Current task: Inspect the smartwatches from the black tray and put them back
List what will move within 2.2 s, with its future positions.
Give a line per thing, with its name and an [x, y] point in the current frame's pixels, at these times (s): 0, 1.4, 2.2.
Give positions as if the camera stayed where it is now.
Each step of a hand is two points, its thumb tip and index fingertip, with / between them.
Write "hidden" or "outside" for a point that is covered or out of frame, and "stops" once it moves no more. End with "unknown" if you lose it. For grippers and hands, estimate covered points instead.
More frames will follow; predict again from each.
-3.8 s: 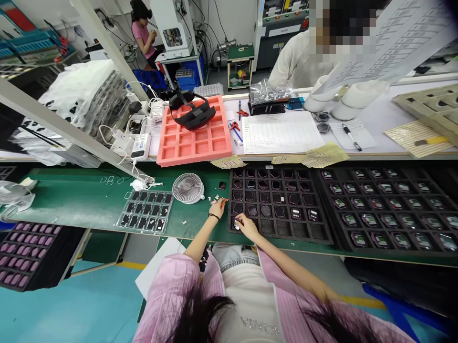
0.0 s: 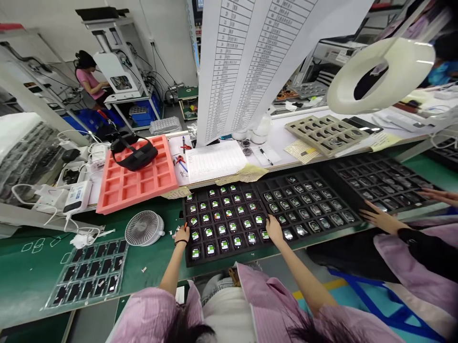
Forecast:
right hand: [268, 220]/[266, 216] [278, 197]/[274, 191] [271, 145]/[268, 147]

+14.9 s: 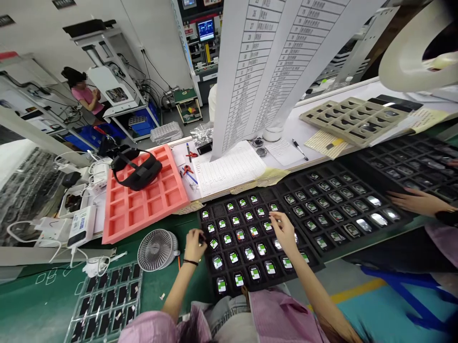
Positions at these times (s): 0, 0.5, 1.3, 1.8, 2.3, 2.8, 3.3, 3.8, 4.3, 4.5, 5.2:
pink smartwatch with green label: hidden hidden hidden hidden hidden [225, 234] [223, 241] [231, 243] [234, 249] stops
left hand: [201, 243]/[204, 236] [249, 197]/[251, 191] [257, 177]/[258, 178] [256, 178]/[259, 177] [257, 178]/[259, 177] [228, 236]/[226, 227] [227, 246]/[223, 237] [225, 238]/[229, 227] [232, 243]/[232, 241] [233, 242]/[234, 240] [236, 242]/[235, 240]
right hand: [272, 216]/[269, 214] [269, 188]/[263, 183] [262, 176]/[256, 176] [262, 176]/[258, 177] [262, 176]/[261, 177] [259, 192]/[257, 192] [249, 221]/[247, 219] [239, 244]/[237, 243] [247, 250]/[238, 247] stops

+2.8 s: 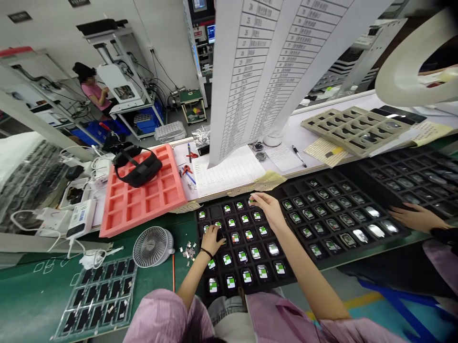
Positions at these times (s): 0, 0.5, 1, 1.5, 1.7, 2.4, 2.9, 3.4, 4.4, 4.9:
pink smartwatch with green label: [220, 235] [217, 242] [223, 244] [225, 251] [225, 251] [228, 250] [225, 247] [223, 252] stops
left hand: [223, 238]/[222, 228] [221, 247]/[218, 239] [217, 239]/[222, 228] [223, 245]/[223, 243] stops
right hand: [253, 196]/[252, 196] [242, 224]/[240, 222] [230, 246]/[228, 244] [236, 252]/[229, 249] [236, 254]/[228, 249] [237, 254]/[228, 248] [232, 251]/[224, 245] [233, 252]/[224, 247] [230, 252]/[227, 248] [228, 253]/[221, 249]

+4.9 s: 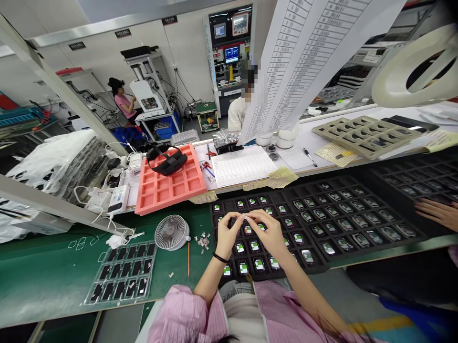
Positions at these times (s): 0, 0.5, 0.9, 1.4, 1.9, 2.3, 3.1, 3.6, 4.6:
left hand: [243, 216]/[243, 218] [244, 215]/[243, 219] [243, 215]/[243, 219] [244, 216]/[244, 219] [236, 210]/[241, 213] [235, 209]/[240, 213] [240, 214]/[234, 205] [240, 211]/[240, 210] [245, 213]/[244, 214]
right hand: [248, 218]/[242, 217] [248, 218]/[242, 218] [249, 219]/[243, 219] [250, 218]/[245, 219] [245, 222]/[242, 224] [244, 223]/[239, 225] [246, 221]/[252, 202] [245, 226]/[248, 208] [242, 231]/[244, 213]

